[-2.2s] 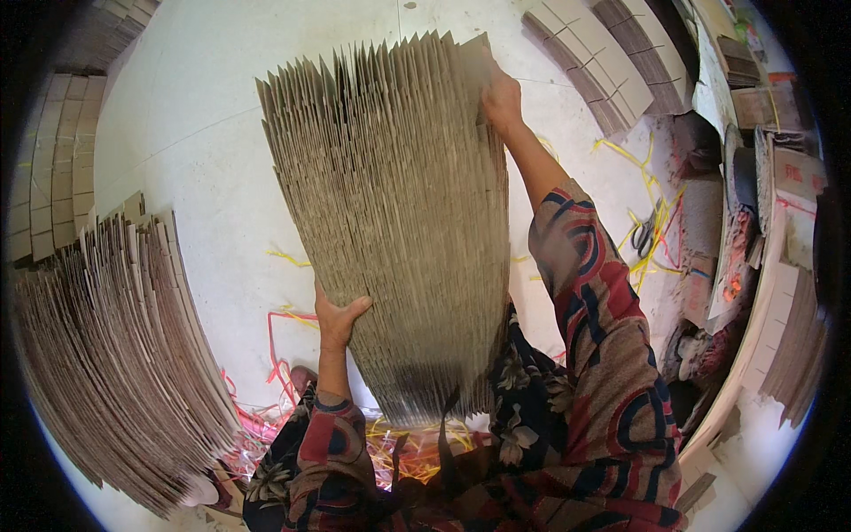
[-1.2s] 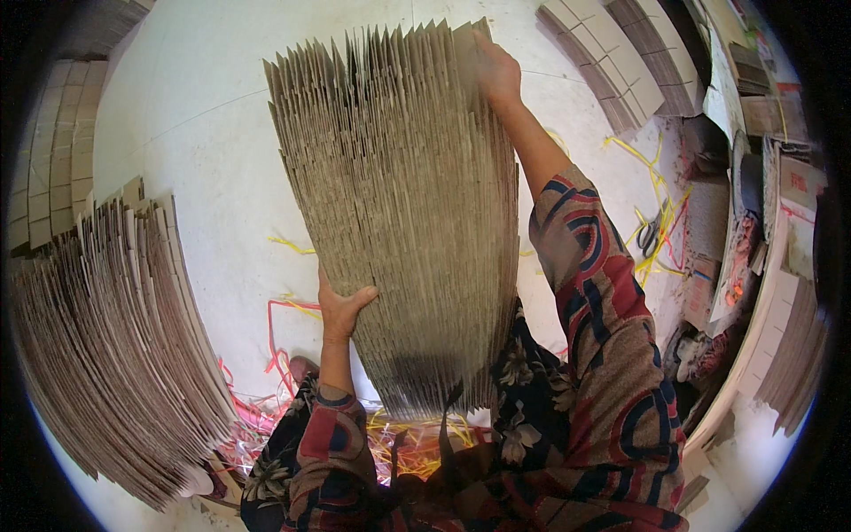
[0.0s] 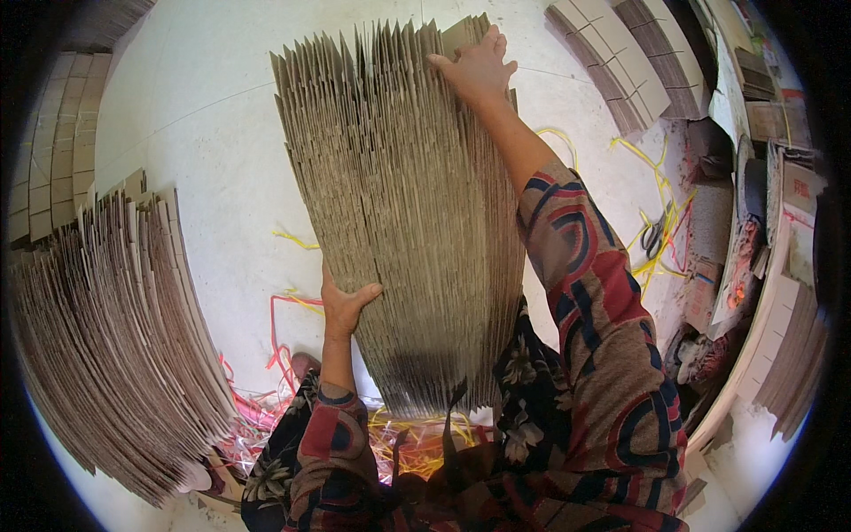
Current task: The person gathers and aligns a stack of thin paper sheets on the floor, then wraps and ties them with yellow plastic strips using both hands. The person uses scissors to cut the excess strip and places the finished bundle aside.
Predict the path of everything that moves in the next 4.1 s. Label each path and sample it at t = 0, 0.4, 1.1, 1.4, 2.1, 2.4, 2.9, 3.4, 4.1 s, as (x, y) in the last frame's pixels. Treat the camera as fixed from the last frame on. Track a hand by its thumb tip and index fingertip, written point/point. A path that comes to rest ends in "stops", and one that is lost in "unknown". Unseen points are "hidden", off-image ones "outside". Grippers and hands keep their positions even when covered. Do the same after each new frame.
right hand: (441, 60)/(457, 51) (439, 62)/(451, 54) (437, 65)/(432, 42) (408, 61)/(427, 58) (416, 63)/(376, 43) (413, 64)/(372, 58) (402, 66)/(375, 56) (383, 60)/(354, 55) (359, 72)/(319, 69)

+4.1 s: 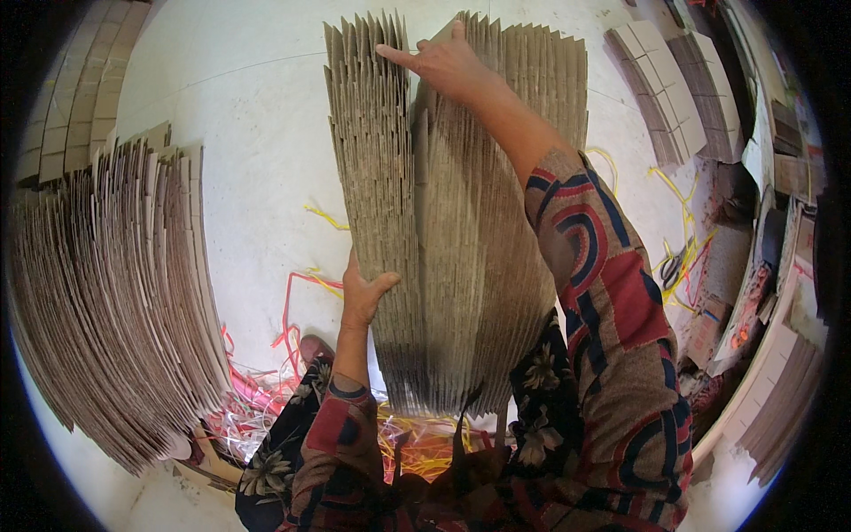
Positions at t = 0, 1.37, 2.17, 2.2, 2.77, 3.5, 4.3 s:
large stack of cardboard sheets: (459, 210) (465, 215) (455, 197) (457, 196) (449, 216) (461, 203) (475, 203)
thin batch of cardboard sheets: hidden (345, 194) (229, 210) (212, 218) (236, 178) stops
yellow plastic strip: (327, 217) (327, 217) (327, 217) (327, 217) (327, 217) (321, 229) (349, 119)
left hand: (396, 274)/(375, 241) (377, 267)/(319, 241) (240, 221)/(229, 175) (222, 214)/(212, 168) (306, 246)/(294, 224) (366, 215)/(366, 213) (346, 95)/(354, 102)
right hand: (419, 57)/(379, 47) (415, 71)/(388, 51) (402, 284)/(412, 255) (401, 285)/(410, 256) (399, 286)/(409, 259) (401, 288)/(410, 259) (396, 290)/(404, 266)

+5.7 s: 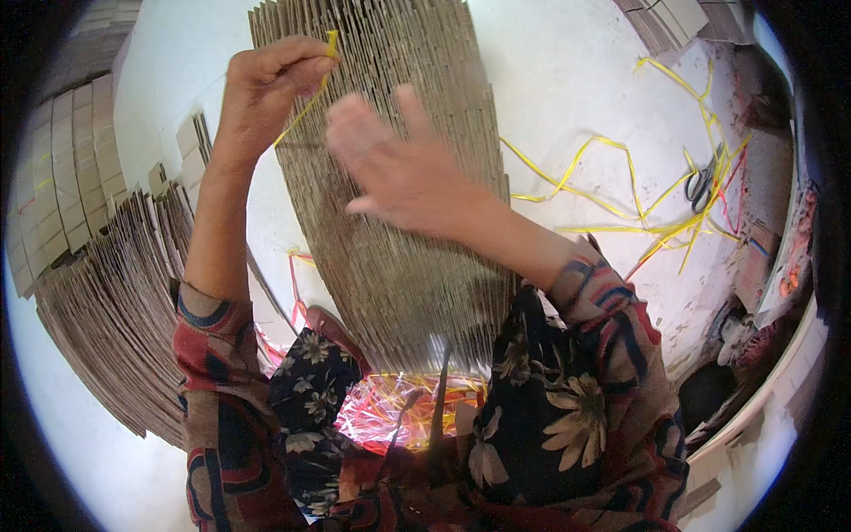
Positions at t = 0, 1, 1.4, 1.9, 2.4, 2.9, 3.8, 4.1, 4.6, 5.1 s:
large stack of cardboard sheets: (392, 180) (401, 175) (397, 170) (414, 168) (399, 176) (390, 171) stops
yellow plastic strip: (314, 96) (412, 106) (405, 103) (430, 95) (438, 94) (447, 77) (440, 116) (424, 85) (420, 83) (409, 113)
left hand: (337, 59)/(340, 52) (442, 105)/(442, 102) (444, 104)/(447, 97) (445, 108)/(449, 99) (438, 110)/(442, 101) (405, 99)/(403, 89) (363, 121)/(358, 119) (380, 97)/(382, 121) (390, 89)/(390, 116) (368, 100)/(369, 128)
right hand: (372, 194)/(360, 125) (475, 149)/(474, 130) (501, 145)/(504, 143) (478, 88)/(482, 94) (477, 26)/(488, 12) (423, 140)/(413, 107) (458, 114)/(461, 126) (454, 111)/(458, 125) (428, 94)/(438, 118) (439, 104)/(441, 114)

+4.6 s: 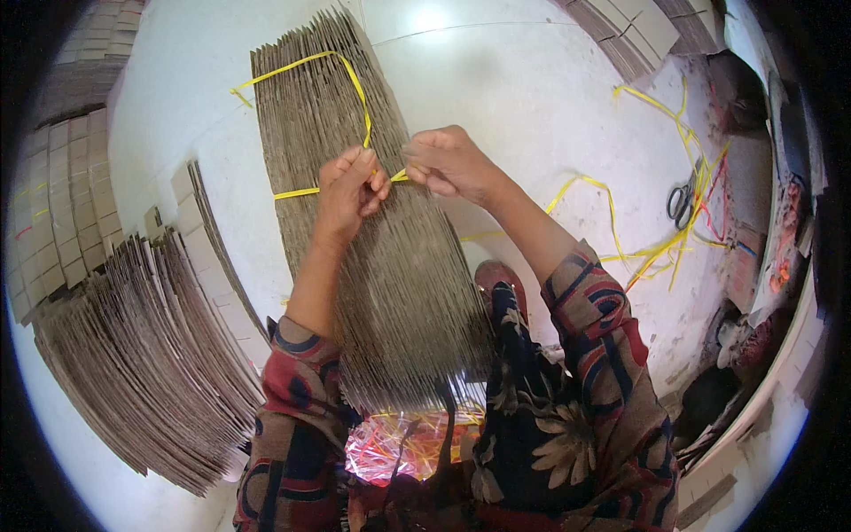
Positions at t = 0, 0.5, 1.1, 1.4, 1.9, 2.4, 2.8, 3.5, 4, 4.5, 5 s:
yellow plastic strip: (396, 177) (387, 180) (385, 182) (383, 181) (382, 182) (385, 179) (415, 174) (419, 164) (413, 181) (411, 170) (410, 166)
left hand: (371, 149)/(373, 175) (352, 160)/(354, 187) (353, 159)/(352, 188) (346, 158)/(350, 183) (341, 159)/(345, 183) (349, 160)/(344, 182) (455, 128)/(426, 140) (406, 151)/(408, 144) (402, 176)/(405, 171) (403, 156)/(409, 145) (397, 158)/(391, 158)
right hand: (407, 151)/(417, 173) (417, 159)/(420, 168) (418, 135)/(429, 159) (403, 139)/(428, 159) (404, 140)/(433, 158) (403, 139)/(426, 157) (414, 151)/(409, 158) (421, 159)/(411, 165) (421, 169)/(412, 167) (410, 156)/(417, 157) (433, 145)/(425, 155)

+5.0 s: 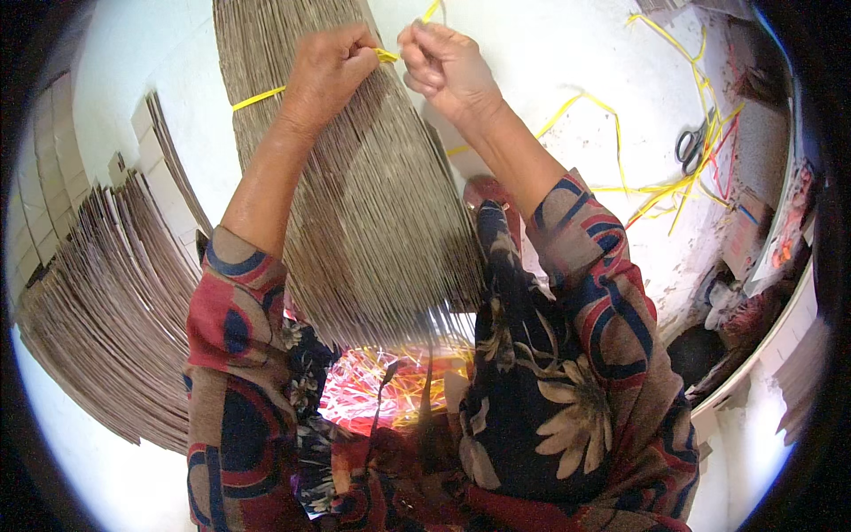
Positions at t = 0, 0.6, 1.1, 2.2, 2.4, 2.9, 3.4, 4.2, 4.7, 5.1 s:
large stack of cardboard sheets: (346, 144) (348, 175) (378, 150) (353, 172) (354, 169) (352, 169) (359, 163) (363, 164) (369, 153) (384, 141)
yellow plastic strip: (386, 56) (347, 59) stops
yellow plastic strip: (459, 150) (459, 150) (459, 150) (459, 150) (284, 251) (261, 161) (245, 196) (364, 168) (314, 181) (448, 168)
red plastic strip: (260, 245) (260, 245) (260, 245) (211, 256) (212, 232) stops
left hand: (371, 52)/(363, 53) (306, 245)/(299, 218) (321, 253)/(323, 229) (232, 238)/(235, 240) (314, 231)/(322, 248) (269, 155)/(270, 159) (239, 189)/(244, 177) (418, 252)/(434, 205) (447, 177)/(456, 168) (430, 182)/(441, 176)
right hand: (416, 38)/(405, 49) (403, 198)/(435, 118) (344, 289)/(285, 255) (347, 261)/(328, 243) (342, 257)/(332, 244) (343, 263)/(338, 248) (347, 258)/(333, 245) (370, 242)/(344, 218) (453, 211)/(449, 175) (470, 158)/(470, 147)

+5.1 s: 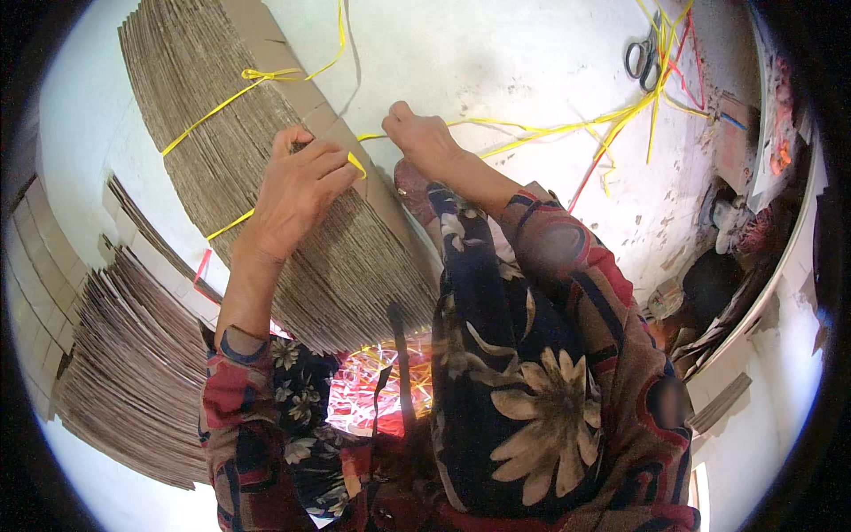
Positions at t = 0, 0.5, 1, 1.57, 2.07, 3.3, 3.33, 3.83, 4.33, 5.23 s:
large stack of cardboard sheets: (273, 166) (276, 166) (282, 161) (270, 167) (269, 168) (242, 193) stops
yellow plastic strip: (356, 164) (352, 162) (349, 165) (335, 168) (329, 173) (278, 188) (284, 184) (285, 190) (290, 190) (285, 195)
left hand: (339, 185)/(346, 176) (335, 183)/(348, 170) (327, 196)/(339, 180) (321, 199)/(329, 180) (312, 205)/(320, 185) (296, 193)/(303, 180) (294, 196)/(298, 183) (283, 186)/(280, 176) (289, 193)/(292, 192) (250, 208)/(248, 206)
right hand: (399, 141)/(394, 130) (369, 125)/(380, 130) (366, 156)/(353, 137) (376, 143)/(360, 121) (353, 161)/(348, 154) (335, 64)/(334, 84) (342, 90)/(344, 111) (313, 208)/(293, 200) (316, 197)/(296, 188) (344, 167)/(357, 173)

